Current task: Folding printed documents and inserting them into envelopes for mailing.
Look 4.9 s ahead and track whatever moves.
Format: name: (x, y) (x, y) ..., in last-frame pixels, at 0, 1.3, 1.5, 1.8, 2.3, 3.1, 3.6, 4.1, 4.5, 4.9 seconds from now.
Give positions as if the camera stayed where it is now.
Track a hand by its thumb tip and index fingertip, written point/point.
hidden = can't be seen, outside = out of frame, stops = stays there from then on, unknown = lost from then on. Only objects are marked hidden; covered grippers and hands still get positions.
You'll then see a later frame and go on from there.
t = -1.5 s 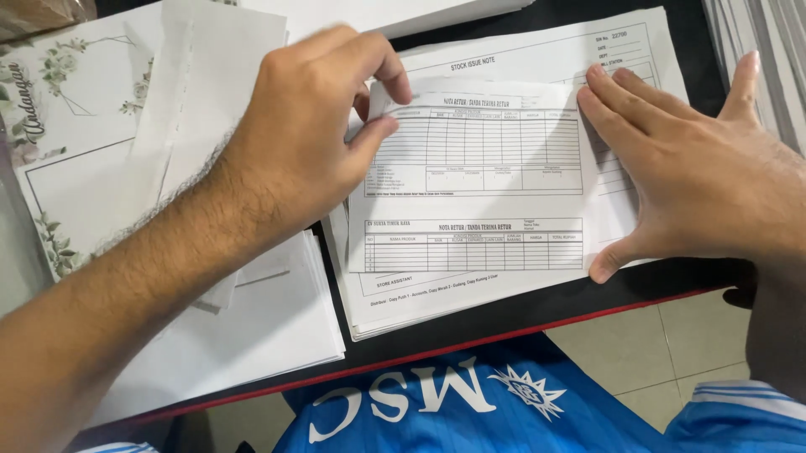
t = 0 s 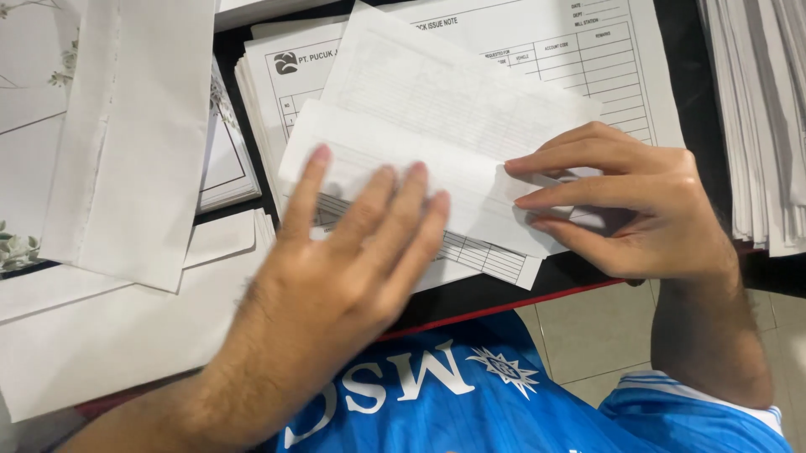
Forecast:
white printed return form sheet: (438, 157) (444, 157) (445, 156) (444, 157) (438, 158) (420, 155) stops
left hand: (381, 265)/(441, 192) (500, 267)/(497, 268) (498, 266)/(496, 264) (495, 270)/(496, 266) (491, 265)/(488, 265) (435, 269)/(394, 217) (430, 268)/(391, 215) (436, 269)/(385, 219) (435, 273)/(392, 209) (437, 274)/(394, 209)
right hand: (535, 230)/(524, 200) (516, 262)/(502, 219) (520, 268)/(502, 221) (520, 267)/(500, 222) (516, 268)/(492, 236) (518, 272)/(491, 233) (525, 272)/(499, 231) (519, 273)/(491, 235) stops

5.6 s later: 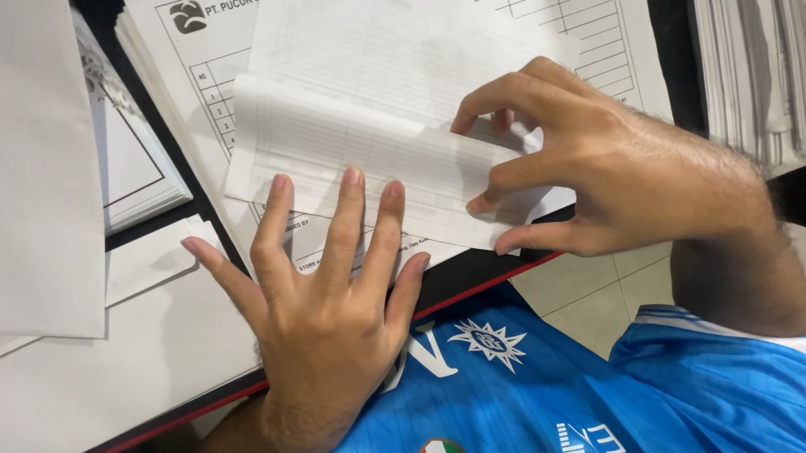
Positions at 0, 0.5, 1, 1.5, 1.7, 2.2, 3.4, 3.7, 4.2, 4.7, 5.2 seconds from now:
white printed return form sheet: (405, 123) (405, 129) (373, 133) (373, 117) (386, 110) (409, 107) (407, 116) (409, 117) (383, 119) (335, 134) (329, 136)
left hand: (427, 249)/(396, 189) (431, 253)/(394, 183) (420, 254)/(373, 202) (413, 259)/(368, 192) (412, 253)/(373, 189) (419, 251)/(394, 189) (419, 249)/(401, 190) (421, 250)/(397, 188) (414, 256)/(377, 201) (376, 243)/(354, 215) (366, 251)/(346, 207)
right hand: (501, 251)/(483, 208) (519, 249)/(411, 151) (491, 249)/(311, 168) (485, 260)/(331, 151) (489, 257)/(384, 123) (503, 255)/(477, 129) (516, 258)/(501, 156) (519, 256)/(527, 170) (388, 248)/(328, 158) (319, 249)/(265, 178) (317, 273)/(263, 172)

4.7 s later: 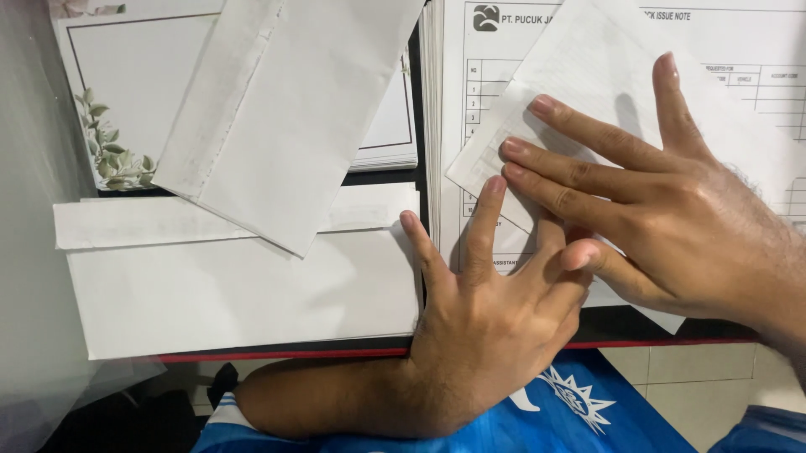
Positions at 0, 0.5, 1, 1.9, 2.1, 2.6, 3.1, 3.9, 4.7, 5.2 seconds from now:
white printed return form sheet: (617, 161) (619, 162) (639, 164) (639, 153) (642, 154) (653, 160) (659, 167) (685, 182) (673, 185) (655, 178)
left hand: (590, 270)/(580, 236) (599, 275)/(584, 227) (586, 274)/(581, 239) (591, 288)/(606, 230) (594, 287)/(609, 226) (601, 289)/(617, 225) (587, 304)/(624, 211) (514, 200)/(565, 103) (498, 194)/(541, 118) (472, 188)/(526, 100)
right hand: (569, 258)/(509, 174) (566, 279)/(503, 167) (552, 213)/(509, 99) (647, 272)/(637, 168) (674, 305)/(684, 201) (720, 350)/(755, 254) (632, 292)/(655, 258) (620, 271)/(632, 232) (578, 276)/(596, 167) (686, 354)/(717, 245)

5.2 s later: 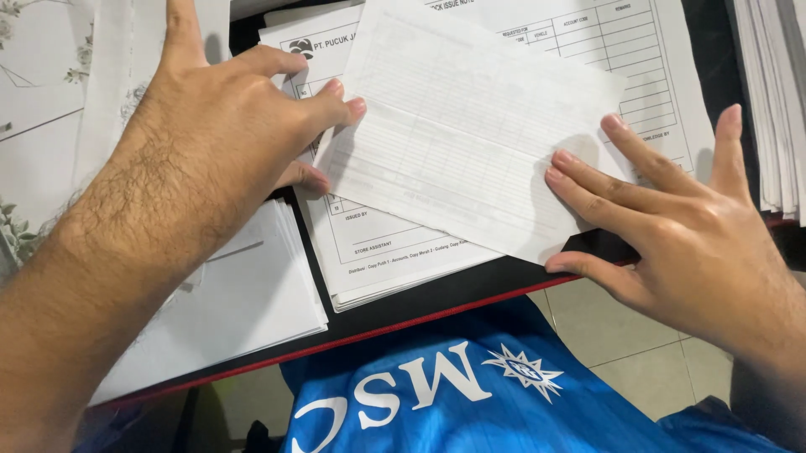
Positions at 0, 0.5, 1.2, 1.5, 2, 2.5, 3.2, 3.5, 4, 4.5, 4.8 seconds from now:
white printed return form sheet: (469, 131) (473, 132) (651, 122) (500, 180) (463, 200) (472, 191) (448, 208) (454, 205) (455, 202) (455, 204) (471, 203)
left hand: (327, 182)/(349, 98) (436, 257)/(460, 165) (512, 143)/(506, 132) (465, 118)/(467, 46) (439, 129)/(458, 101) (461, 189)/(489, 131) (434, 206)/(509, 100) (437, 193)/(513, 104) (437, 180)/(511, 106) (440, 184)/(511, 114) (439, 195)/(503, 123)
right hand: (553, 278)/(545, 173) (548, 300)/(551, 175) (619, 204)/(640, 127) (666, 142)/(702, 23) (591, 240)/(579, 203) (556, 133)/(558, 126) (548, 151)/(564, 92) (549, 149)/(560, 93) (547, 149)/(553, 96) (548, 146)/(547, 102) (594, 136)/(589, 118)

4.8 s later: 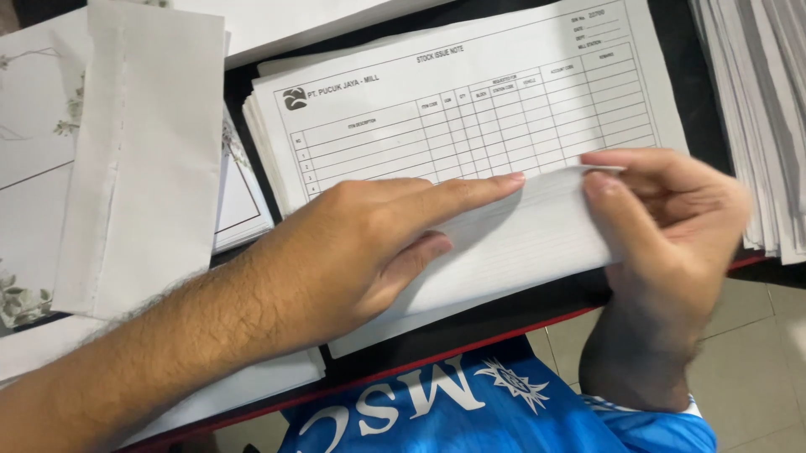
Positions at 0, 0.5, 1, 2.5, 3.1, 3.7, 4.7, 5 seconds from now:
white printed return form sheet: (476, 249) (532, 206) (489, 199) (467, 171) (451, 169) (451, 161) (452, 156) (443, 160)
left hand: (445, 244)/(509, 178) (421, 224)/(452, 176) (375, 200)/(419, 164) (356, 200)/(389, 164) (383, 259)/(390, 166) (358, 227)/(393, 156) (367, 238)/(389, 151) (364, 246)/(379, 158)
right hand: (594, 182)/(589, 164) (687, 137)/(678, 121) (630, 154)/(633, 137) (523, 179)/(520, 148) (515, 224)/(512, 141) (511, 215)/(521, 140) (513, 210)/(514, 143) (508, 202)/(510, 147)

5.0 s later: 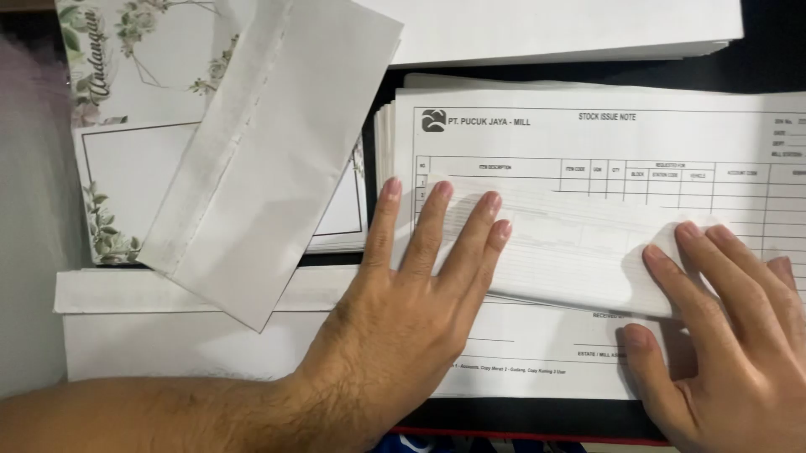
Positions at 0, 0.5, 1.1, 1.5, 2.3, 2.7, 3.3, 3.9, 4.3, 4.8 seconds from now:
white printed return form sheet: (573, 249) (568, 251) (568, 251) (570, 251) (569, 251) (571, 255) (542, 277) (544, 268) (546, 262) (548, 261)
left hand: (452, 310)/(505, 226) (457, 297)/(498, 224) (455, 296)/(497, 226) (450, 294)/(498, 225) (458, 317)/(498, 228) (398, 247)/(485, 240) (474, 264)/(441, 244) (474, 267)/(425, 266) (438, 292)/(450, 259) (420, 289)/(460, 256)
right hand: (631, 318)/(655, 258) (629, 316)/(653, 256) (631, 316)/(652, 258) (633, 314)/(655, 260) (631, 316)/(653, 263) (604, 319)/(649, 266) (427, 296)/(619, 350) (430, 285)/(589, 263) (431, 297)/(588, 248) (469, 308)/(623, 262)

